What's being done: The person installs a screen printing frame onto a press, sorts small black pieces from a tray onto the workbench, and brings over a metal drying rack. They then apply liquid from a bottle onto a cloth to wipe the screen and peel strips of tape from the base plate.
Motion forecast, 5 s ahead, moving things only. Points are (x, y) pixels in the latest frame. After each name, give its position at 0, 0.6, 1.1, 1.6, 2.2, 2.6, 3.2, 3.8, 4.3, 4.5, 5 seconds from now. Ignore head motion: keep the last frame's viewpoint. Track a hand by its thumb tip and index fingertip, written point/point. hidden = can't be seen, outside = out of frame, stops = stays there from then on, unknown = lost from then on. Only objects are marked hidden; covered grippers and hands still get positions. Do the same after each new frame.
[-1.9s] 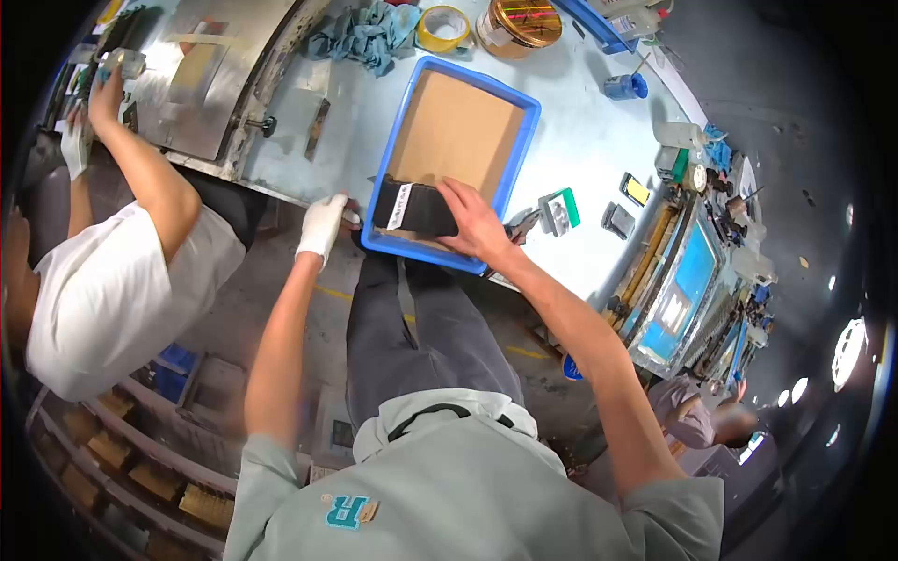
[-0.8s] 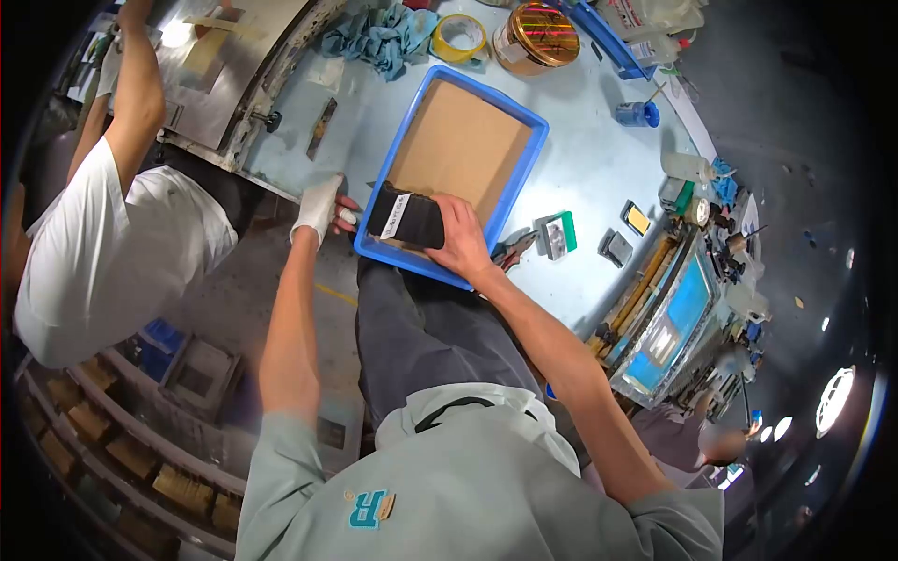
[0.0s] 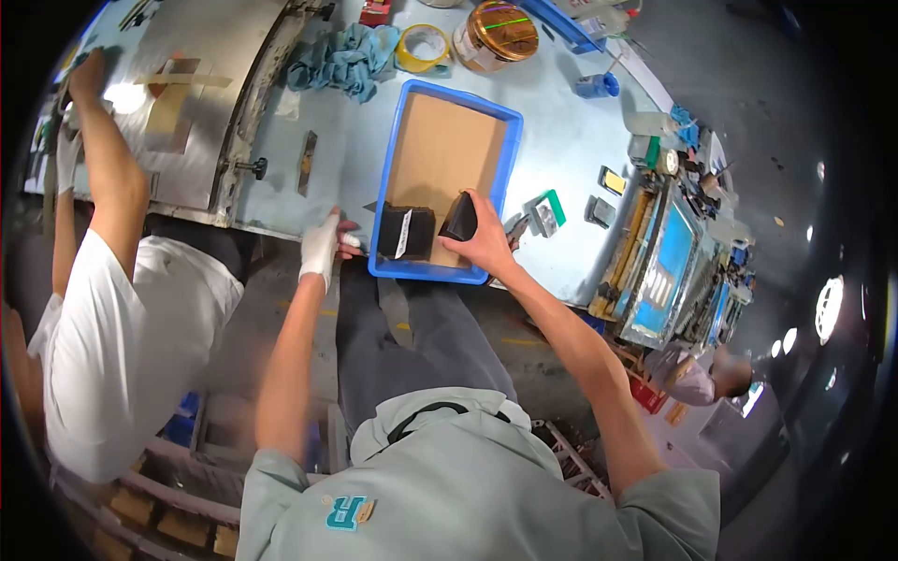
stack of black pieces: (459, 219) (420, 277) (455, 292) (499, 289) (525, 293) (523, 297) (524, 290) (492, 308) (472, 322) (488, 322) (545, 298)
left hand: (335, 207)/(354, 226) (432, 302)/(438, 271) (457, 307)/(462, 280) (518, 300)/(509, 282) (540, 304)/(530, 281) (535, 309)/(529, 284) (537, 300)/(532, 278) (507, 316)/(499, 292) (473, 325)/(476, 321) (490, 320)/(494, 315) (542, 297)/(542, 298)
right hand: (443, 240)/(469, 190) (426, 316)/(425, 256) (455, 345)/(471, 249) (604, 225)/(612, 195) (599, 239)/(603, 217) (604, 242)/(608, 220) (605, 219)/(608, 196) (495, 341)/(486, 267) (468, 356)/(470, 292) (483, 354)/(488, 292) (541, 327)/(556, 267)

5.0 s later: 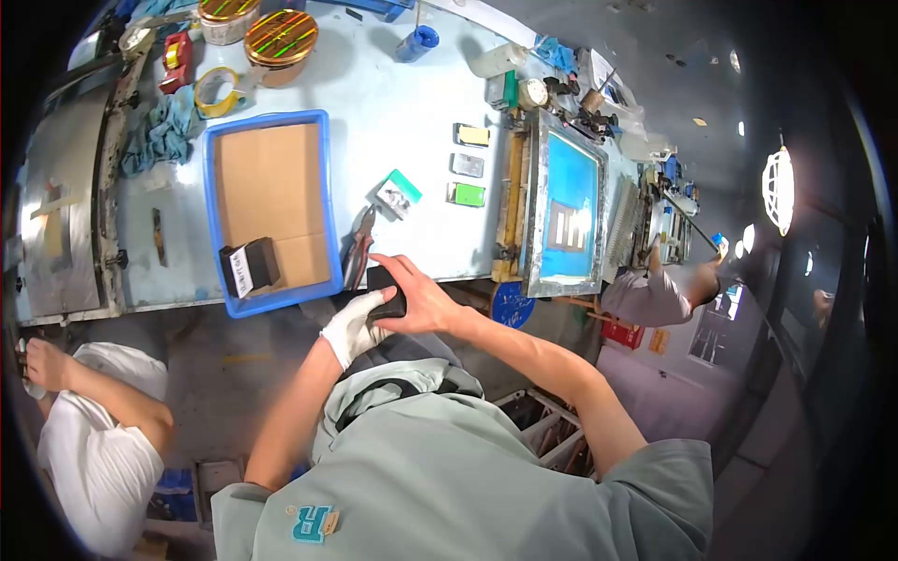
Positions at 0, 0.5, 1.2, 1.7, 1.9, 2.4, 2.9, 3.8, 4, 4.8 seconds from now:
stack of black pieces: (386, 290) (483, 200) stops
white handwritten paper label: (240, 272) (240, 272) (240, 272) (240, 272) (240, 272) (240, 272) (229, 218) (243, 207) stops
left hand: (387, 289)/(392, 289) (438, 245)/(425, 226) (456, 200)/(460, 188) (437, 258)/(429, 220) (369, 314)/(345, 279) (253, 339)/(230, 319) (210, 241)/(209, 242) (230, 345)/(228, 334) (230, 349)/(229, 339) (233, 361)/(233, 351)
right hand: (385, 323)/(376, 254) (483, 217)/(483, 174) (481, 213)/(476, 172) (471, 221)/(470, 176) (426, 226)/(430, 173) (259, 293)/(242, 239) (261, 289)/(242, 239) (252, 291)/(238, 243) (247, 295)/(236, 246) (261, 287)/(239, 246)

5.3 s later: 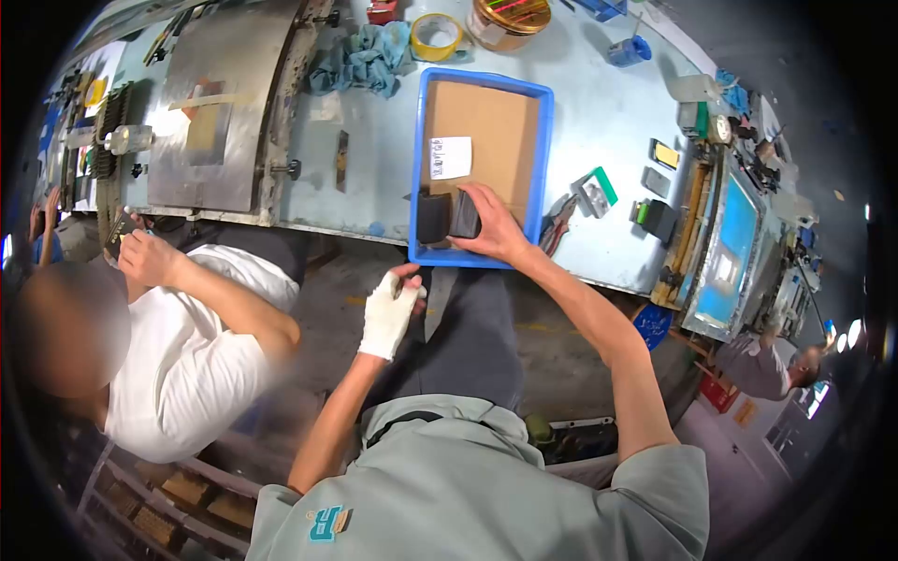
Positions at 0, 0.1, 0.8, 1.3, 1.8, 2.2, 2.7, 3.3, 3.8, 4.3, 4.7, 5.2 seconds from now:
stack of black pieces: (464, 215) (473, 220) (594, 262) (676, 159) (667, 148) stops
stack of black pieces: (432, 219) (432, 219) (432, 219) (432, 219) (432, 219) (432, 219) (428, 220) (428, 219) (429, 217) (450, 281) (501, 296) (557, 281)
left hand: (417, 279)/(416, 268) (438, 256)/(427, 241) (606, 268)/(604, 247) (589, 237)/(587, 234) (553, 268)/(547, 265) (521, 279)/(518, 270) (414, 314)/(420, 302) (391, 324)/(399, 318) (404, 326)/(406, 317) (466, 286)/(466, 257) (517, 306)/(517, 286) (572, 290)/(571, 278)
right hand: (455, 235)/(463, 185) (460, 246)/(472, 190) (590, 299)/(604, 220) (675, 175)/(679, 139) (668, 166)/(668, 135) (663, 159)/(661, 113) (425, 244)/(424, 184) (425, 240)/(420, 183) (426, 238)/(423, 187) (453, 314)/(444, 252) (496, 336)/(508, 260) (562, 322)/(572, 246)

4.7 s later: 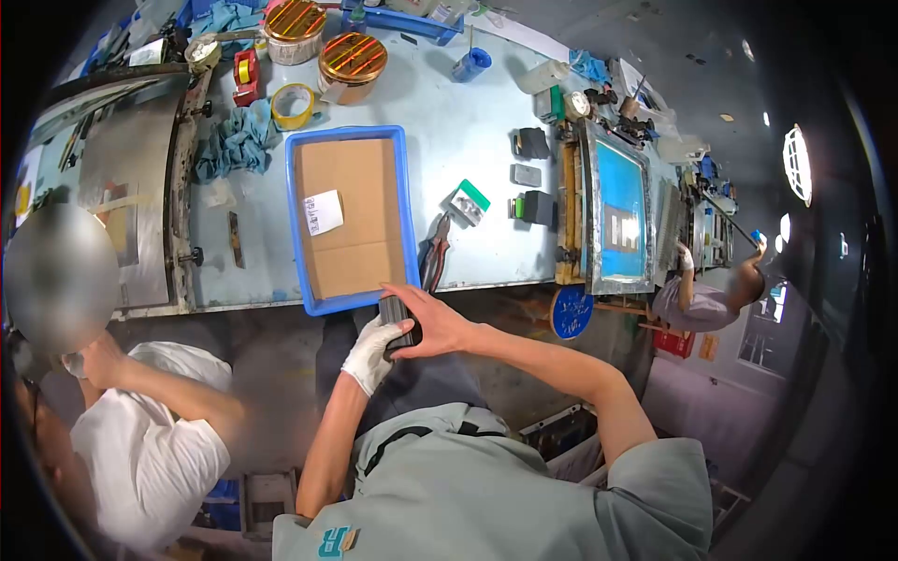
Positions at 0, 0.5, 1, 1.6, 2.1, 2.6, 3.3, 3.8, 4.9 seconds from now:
stack of black pieces: (398, 321) (446, 292) (454, 284) (464, 276) (463, 273) (481, 248) (525, 184) (523, 174) (526, 170)
left hand: (409, 324)/(407, 308) (455, 295)/(455, 285) (472, 275)/(470, 269) (481, 266)/(474, 256) (479, 261)/(472, 255) (494, 241)/(488, 232) (496, 221)/(505, 230) (482, 258)/(487, 261) (478, 260)/(481, 256)
right hand: (399, 356)/(385, 286) (453, 324)/(440, 256) (530, 158)/(526, 122) (526, 149)/(516, 128) (526, 140)/(518, 122) (498, 269)/(479, 207) (528, 202)/(525, 164) (528, 185)/(519, 155) (523, 184)/(521, 149)

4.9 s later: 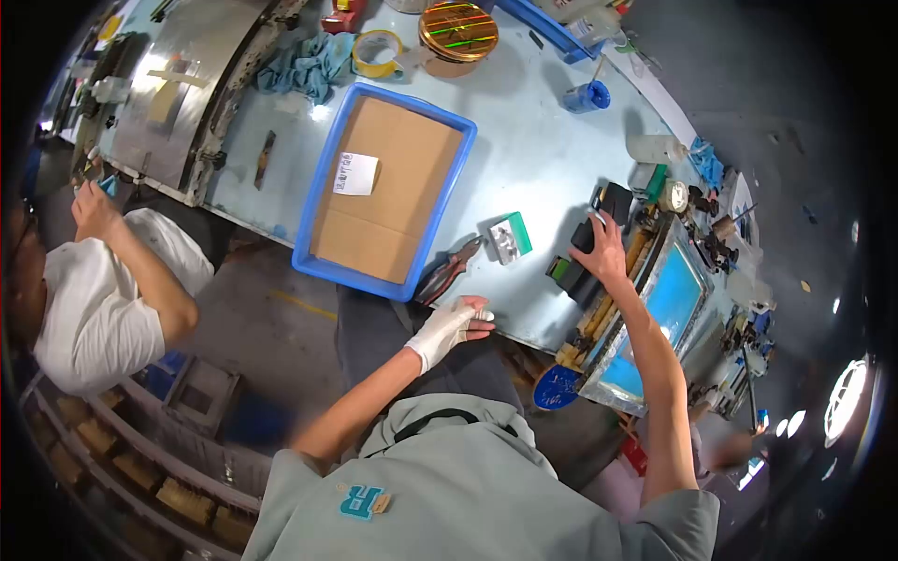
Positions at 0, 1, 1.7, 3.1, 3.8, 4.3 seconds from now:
blue plastic tray with cardboard liner: (384, 189) (371, 189) (370, 186) (352, 283) (457, 485) (465, 521)
left hand: (477, 306)/(486, 302) (320, 260)/(331, 265) (320, 261)/(329, 267) (281, 323)/(286, 319) (327, 477)/(330, 471) (446, 532)/(446, 525)
right hand: (575, 249)/(593, 212) (409, 188)/(416, 184) (458, 69)/(455, 74) (435, 265)/(451, 251) (428, 502)/(423, 492) (435, 519)/(431, 512)

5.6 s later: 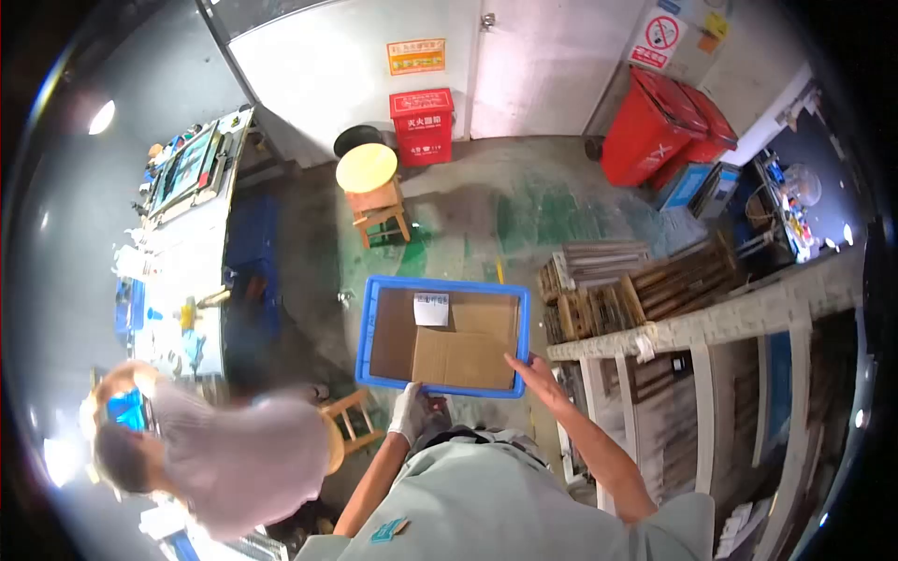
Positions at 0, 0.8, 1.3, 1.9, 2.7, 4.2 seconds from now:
blue plastic tray with cardboard liner: (443, 337) (418, 97) (408, 97) (408, 97) hidden hidden
left hand: (417, 379)/(432, 382) (370, 253)/(376, 254) (486, 254)/(481, 259) (547, 339)/(547, 338) (562, 490)/(558, 483) outside
right hand: (509, 361)/(512, 360) (451, 116)/(448, 121) (445, 104)/(443, 113) (427, 242)/(428, 246) (390, 505)/(395, 501) outside

